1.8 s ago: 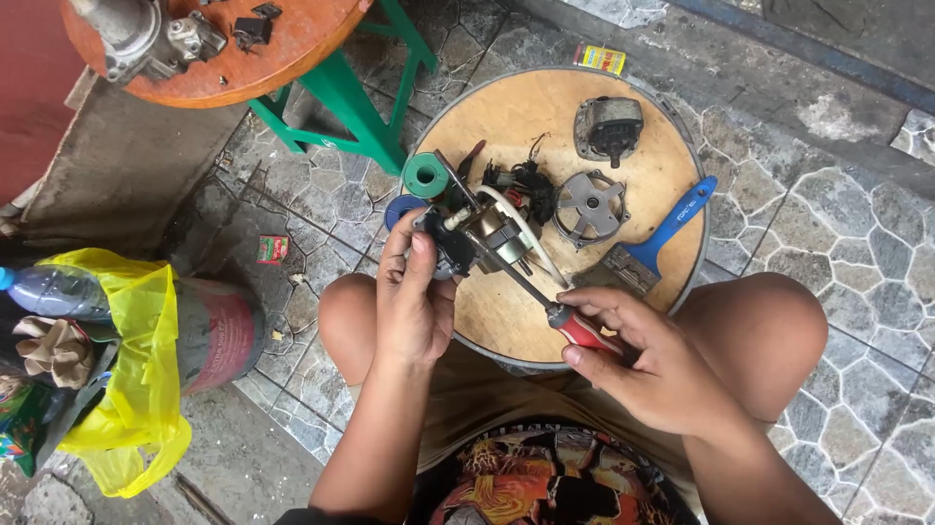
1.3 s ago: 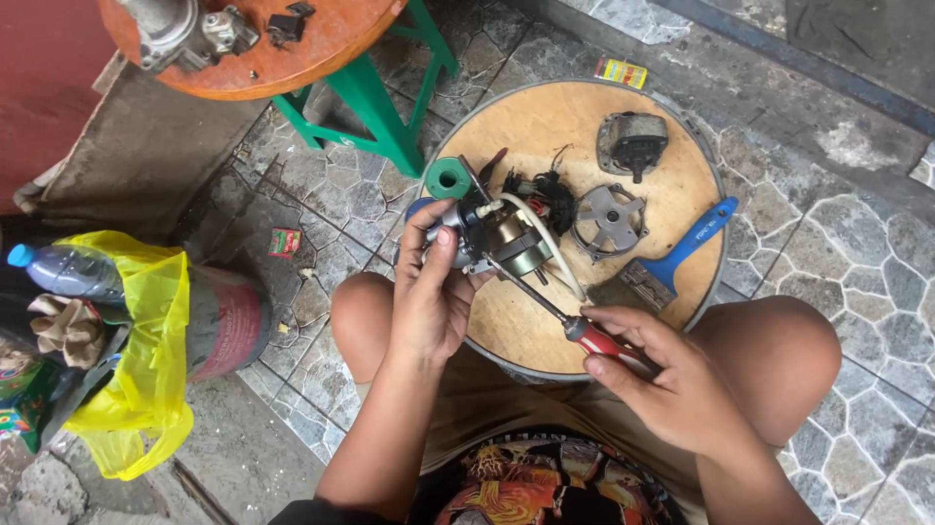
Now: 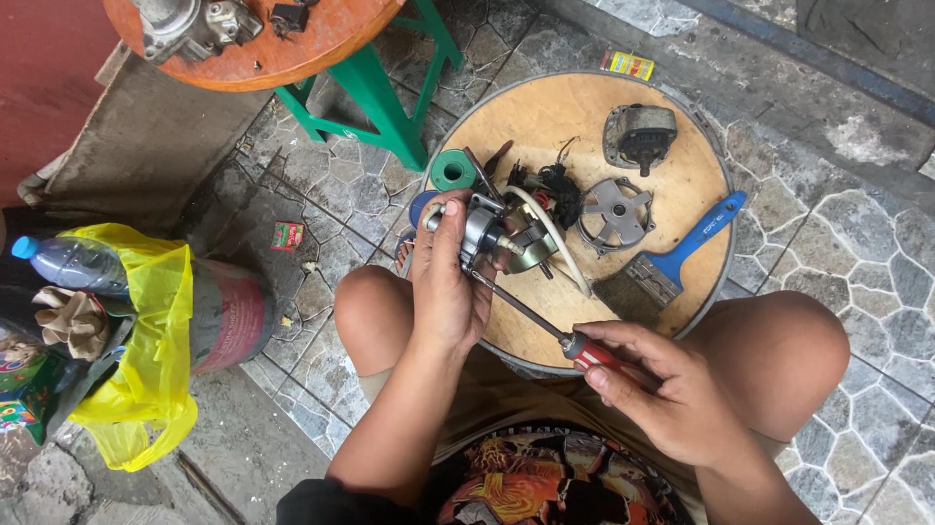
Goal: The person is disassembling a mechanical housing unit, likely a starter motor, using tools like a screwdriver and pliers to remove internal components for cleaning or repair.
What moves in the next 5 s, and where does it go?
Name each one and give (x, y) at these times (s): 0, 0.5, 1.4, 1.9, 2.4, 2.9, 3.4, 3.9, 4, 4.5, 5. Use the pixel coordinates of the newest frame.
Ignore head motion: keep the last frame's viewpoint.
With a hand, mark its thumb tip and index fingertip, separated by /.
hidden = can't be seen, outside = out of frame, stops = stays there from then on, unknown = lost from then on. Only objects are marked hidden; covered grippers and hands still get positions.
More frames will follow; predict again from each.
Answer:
red-handled screwdriver: (571, 344) (568, 349) (582, 332) (584, 330) (557, 319) (552, 269) (568, 175) (574, 155) (569, 156) (574, 161) (567, 158)
silver metal gear housing: (470, 229) (466, 234) (468, 239) (461, 243) (458, 241) (457, 201) (472, 119) (496, 111) (499, 113) (514, 117) (514, 126)
black housing cover with shaft: (492, 236) (491, 242) (492, 249) (491, 250) (490, 246) (491, 207) (509, 118) (529, 108) (532, 111) (547, 118) (547, 127)
left hand: (455, 206)/(466, 200) (458, 215)/(464, 207) (447, 224)/(460, 206) (458, 231)/(452, 216) (457, 228)/(449, 212) (452, 188)/(448, 171) (445, 102)/(441, 87) (482, 117)/(462, 95) (492, 114)/(484, 98) (516, 116)/(498, 99) (506, 121)/(492, 107)
right hand: (593, 376)/(580, 332) (590, 380)/(574, 341) (586, 352)/(604, 317) (589, 352)/(609, 316) (569, 341)/(573, 322) (569, 292)/(580, 285) (591, 181)/(592, 191) (594, 156)/(590, 164) (594, 160)/(574, 167) (598, 163)/(584, 169) (589, 162)/(569, 164)

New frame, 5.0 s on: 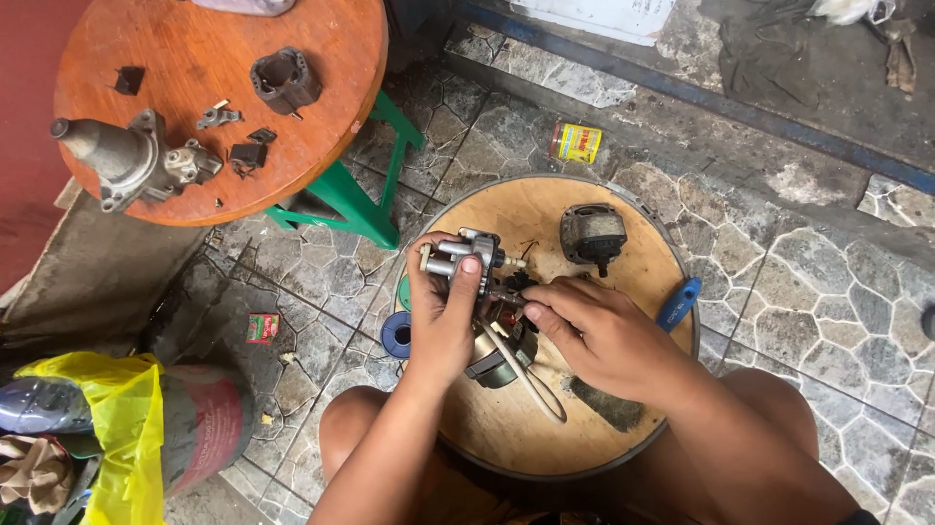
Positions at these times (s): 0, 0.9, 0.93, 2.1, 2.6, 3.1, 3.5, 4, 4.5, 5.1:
red-handled screwdriver: (517, 299) (528, 308) (529, 307) (590, 241) (565, 256) (643, 289) (675, 293) stops
silver metal gear housing: (466, 261) (469, 261) (470, 260) (465, 250) (465, 248) (471, 251) (474, 252) (496, 259) (497, 264) (501, 266)
black housing cover with shaft: (497, 260) (501, 261) (502, 260) (494, 244) (493, 239) (498, 239) (502, 241) (525, 247) (528, 254) (531, 256)
left hand: (458, 261)/(444, 244) (471, 265)/(457, 242) (471, 266)/(458, 241) (471, 271)/(460, 226) (476, 270)/(454, 230) (481, 269)/(460, 232) (482, 271)/(458, 233) (519, 292)/(479, 248) (516, 290)/(483, 241) (523, 294)/(486, 245)
right hand: (536, 307)/(519, 305) (533, 313)/(529, 303) (534, 310)/(528, 301) (574, 234)/(565, 222) (547, 256)/(529, 226) (543, 279)/(529, 250) (538, 272)/(531, 251) (539, 284)/(534, 284) (541, 296)/(532, 281) (547, 289)/(544, 272)

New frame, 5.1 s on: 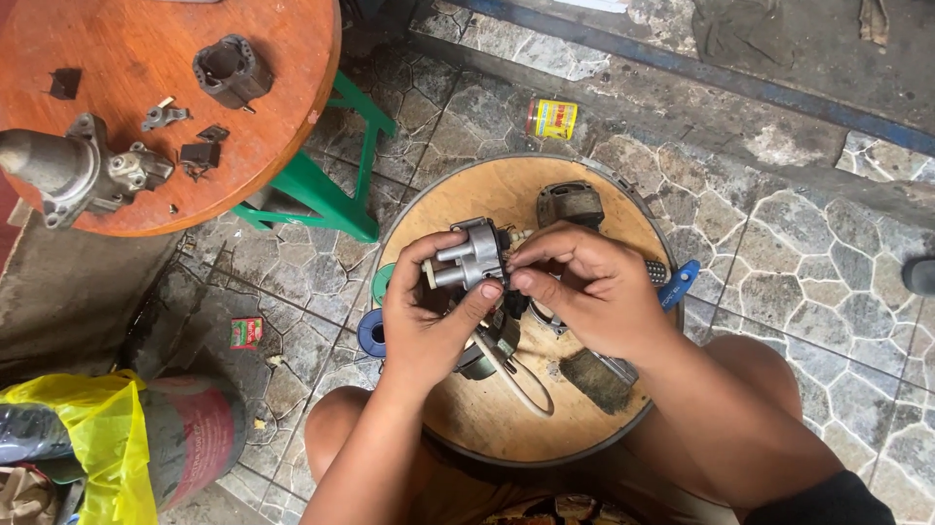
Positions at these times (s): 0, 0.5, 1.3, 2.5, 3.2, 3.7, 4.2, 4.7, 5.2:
silver metal gear housing: (472, 257) (470, 254) (474, 256) (434, 254) (474, 275) (462, 271) (463, 280) stops
black housing cover with shaft: (503, 244) (502, 241) (506, 247) (459, 248) (508, 268) (518, 256) (520, 268) (507, 276) (506, 274)
left hand: (497, 284)/(455, 236) (500, 284)/(444, 233) (493, 282)/(454, 237) (435, 275)/(431, 222) (500, 308)/(466, 243) (470, 299)/(449, 236) (445, 312)/(453, 237) (495, 312)/(474, 249) (496, 312)/(472, 251)
right hand: (520, 278)/(515, 260) (522, 288)/(520, 264) (520, 295)/(521, 287) (582, 234)/(567, 212) (523, 272)/(520, 245) (539, 262)/(536, 240) (546, 274)/(546, 254) (531, 277)/(528, 260) (527, 277)/(525, 259)

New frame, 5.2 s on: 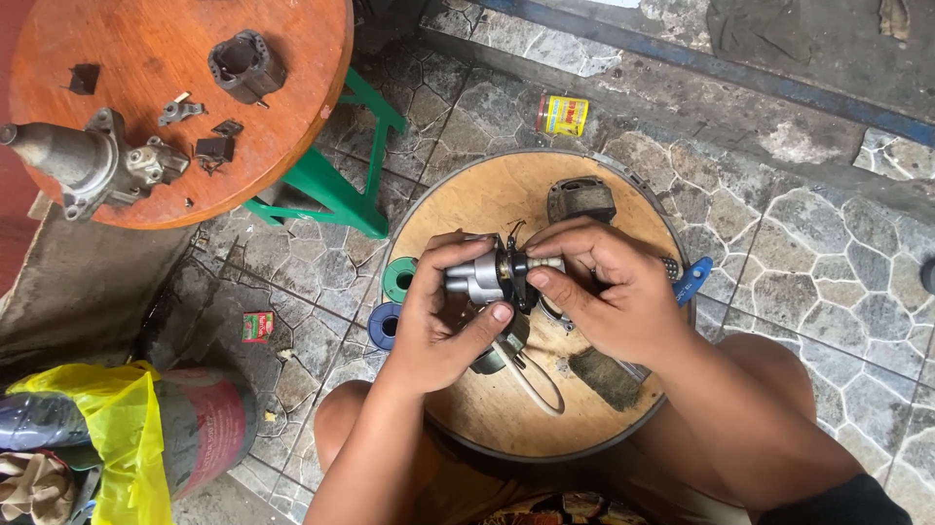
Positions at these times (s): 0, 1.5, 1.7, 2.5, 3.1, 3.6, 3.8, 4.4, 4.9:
left hand: (505, 307)/(482, 246) (500, 307)/(487, 265) (502, 304)/(486, 258) (493, 292)/(478, 243) (495, 303)/(481, 259) (504, 308)/(485, 266) (507, 310)/(486, 268) (494, 308)/(471, 270) (494, 307)/(462, 253)
right hand: (536, 272)/(534, 254) (531, 289)/(529, 273) (533, 291)/(530, 269) (519, 294)/(514, 248) (519, 301)/(520, 254) (524, 310)/(527, 250) (527, 307)/(530, 249) (524, 299)/(524, 260) (521, 299)/(515, 256)

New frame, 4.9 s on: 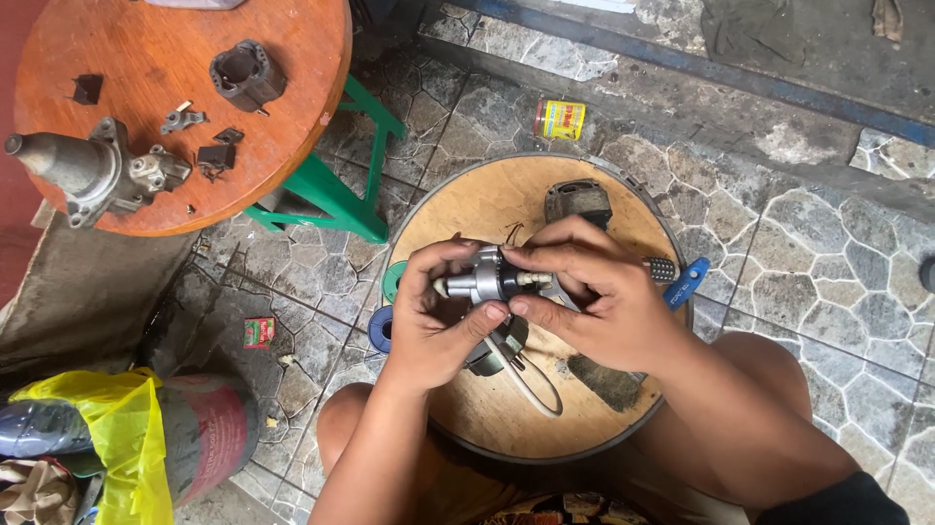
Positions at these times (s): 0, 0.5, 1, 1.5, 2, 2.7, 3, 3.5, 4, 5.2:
silver metal gear housing: (481, 277) (468, 283) (460, 275) (462, 273) (451, 272) (469, 272) (452, 263) (453, 268) (460, 274) (482, 280)
black housing cover with shaft: (510, 279) (494, 286) (488, 278) (488, 277) (472, 280) (472, 292) (444, 277) (460, 278) (483, 289) (507, 287)
left hand: (492, 308)/(460, 255) (494, 307)/(457, 233) (489, 297)/(446, 246) (492, 291)/(446, 242) (490, 297)/(442, 232) (496, 314)/(446, 227) (466, 289)/(437, 235) (478, 288)/(444, 239) (496, 293)/(453, 243) (503, 292)/(483, 261)
right hand: (518, 299)/(512, 257) (500, 305)/(493, 261) (516, 299)/(510, 258) (508, 290)/(499, 260) (495, 309)/(487, 258) (508, 319)/(494, 259) (538, 270)/(509, 227) (536, 271)/(510, 219) (527, 270)/(546, 228) (526, 288)/(539, 266)

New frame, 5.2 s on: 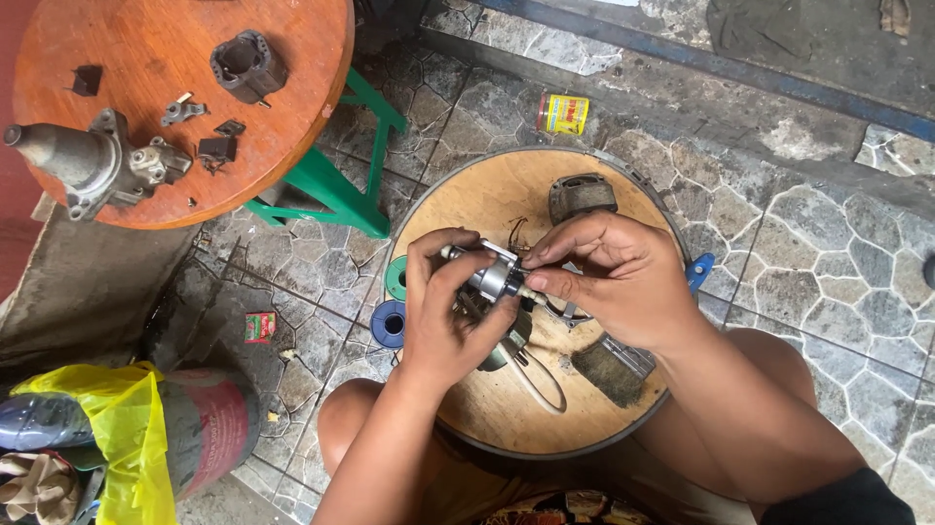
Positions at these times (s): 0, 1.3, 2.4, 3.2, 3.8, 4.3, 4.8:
right hand: (532, 284)/(546, 261) (526, 289)/(532, 263) (521, 278)/(518, 261) (527, 270)/(518, 273) stops

